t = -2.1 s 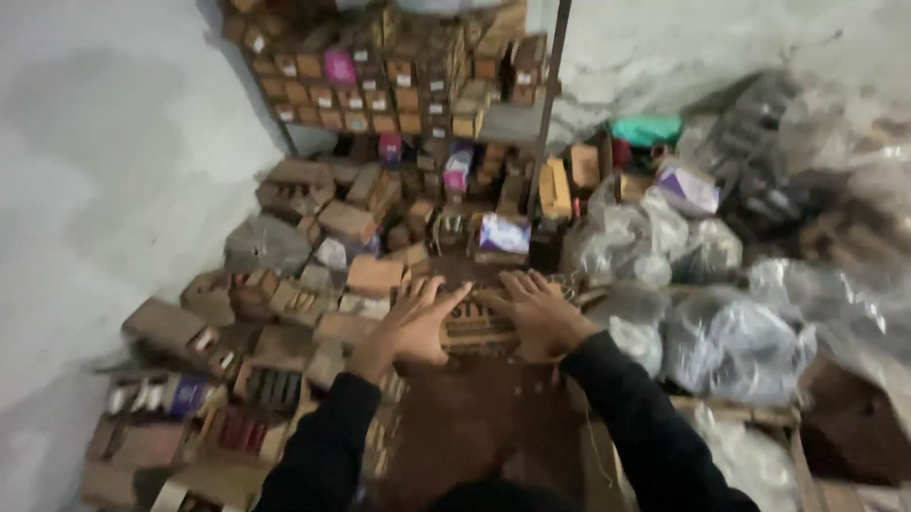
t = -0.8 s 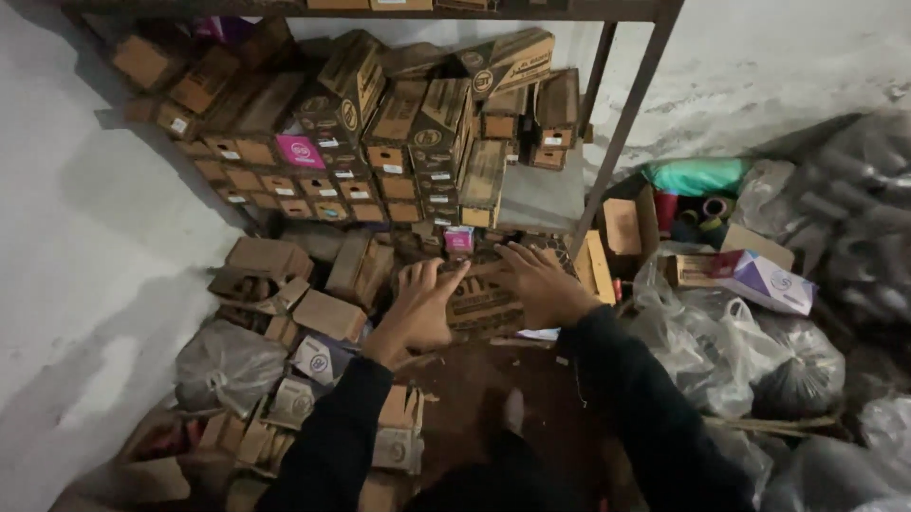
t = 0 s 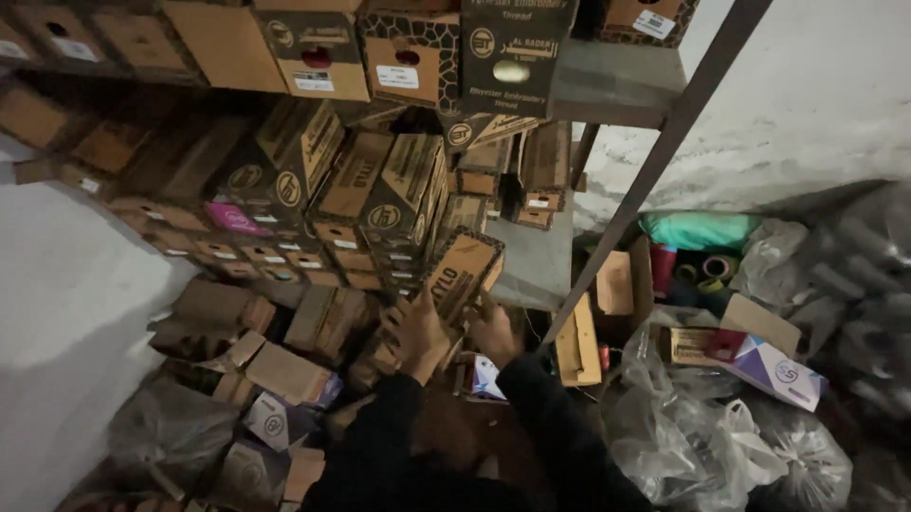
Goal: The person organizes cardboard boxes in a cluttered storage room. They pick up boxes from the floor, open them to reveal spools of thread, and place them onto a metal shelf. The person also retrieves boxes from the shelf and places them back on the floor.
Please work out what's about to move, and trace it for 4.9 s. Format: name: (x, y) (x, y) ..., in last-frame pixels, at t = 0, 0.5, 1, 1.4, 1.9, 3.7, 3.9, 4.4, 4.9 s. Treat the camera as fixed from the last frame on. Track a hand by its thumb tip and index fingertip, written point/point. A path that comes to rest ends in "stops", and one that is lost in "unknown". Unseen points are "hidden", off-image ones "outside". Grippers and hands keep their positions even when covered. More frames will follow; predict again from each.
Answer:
brown STYLO thread box with patterned edges: (447, 289) (447, 261) (447, 252) (449, 242) (453, 234) stops
left hand: (444, 329)/(421, 276) (474, 286)/(425, 269) (441, 284)/(432, 267) (416, 289)/(430, 265) (417, 283)/(431, 258) (418, 281)/(437, 256) (415, 281)/(437, 256) (435, 303)/(433, 262) (435, 318)/(421, 288)
right hand: (458, 303)/(473, 277) (438, 322)/(474, 276) (445, 309)/(462, 291) (454, 293)/(469, 264) (458, 285)/(475, 257) (495, 269)/(490, 283) (486, 250)/(467, 265) (469, 290)/(483, 274) (473, 323)/(488, 288)

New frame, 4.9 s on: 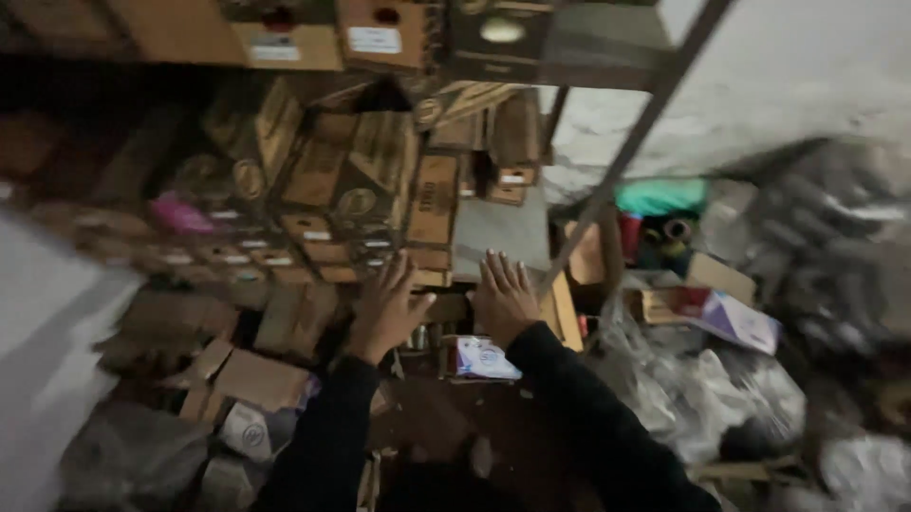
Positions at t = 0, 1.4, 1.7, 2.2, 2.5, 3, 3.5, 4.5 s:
left hand: (435, 295)/(415, 266) outside outside unknown
right hand: (470, 296)/(482, 260) outside outside unknown

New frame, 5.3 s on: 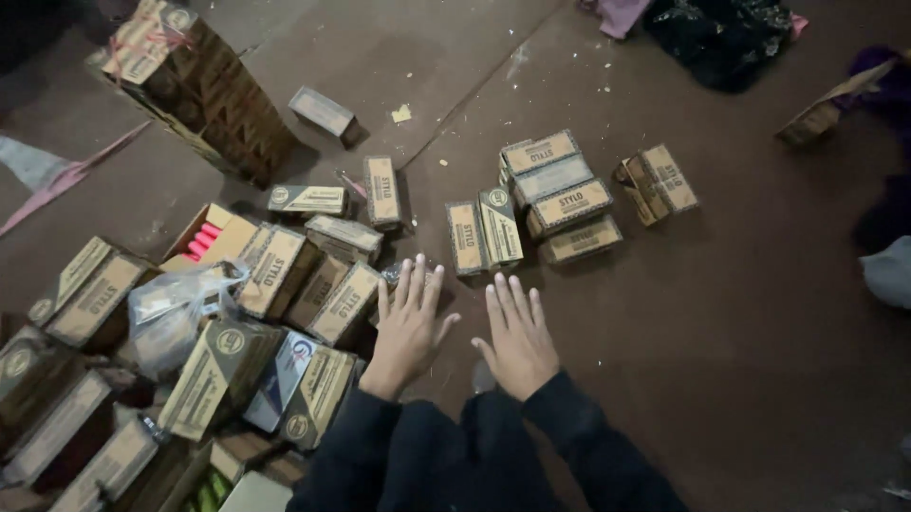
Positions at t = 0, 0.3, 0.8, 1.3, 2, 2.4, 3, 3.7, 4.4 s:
brown STYLO box of pale blue thread spools: (465, 238) (465, 238) (465, 238) (465, 238) (468, 236) (483, 284) (505, 306) (508, 306) (513, 306)
left hand: (460, 315)/(443, 270) (458, 292)/(444, 256) (458, 275)/(449, 253) (460, 278)/(453, 256) (459, 287)/(454, 265) (471, 297)/(470, 281) (491, 298)/(484, 279) (486, 304)/(481, 281) (491, 299)/(492, 275)
right hand: (473, 341)/(489, 289) (467, 314)/(476, 275) (468, 280)/(472, 257) (475, 273)/(467, 259) (469, 267)/(468, 264) (492, 317)/(489, 313) (525, 322)/(529, 311) (516, 330)/(513, 303) (528, 310)/(527, 299)

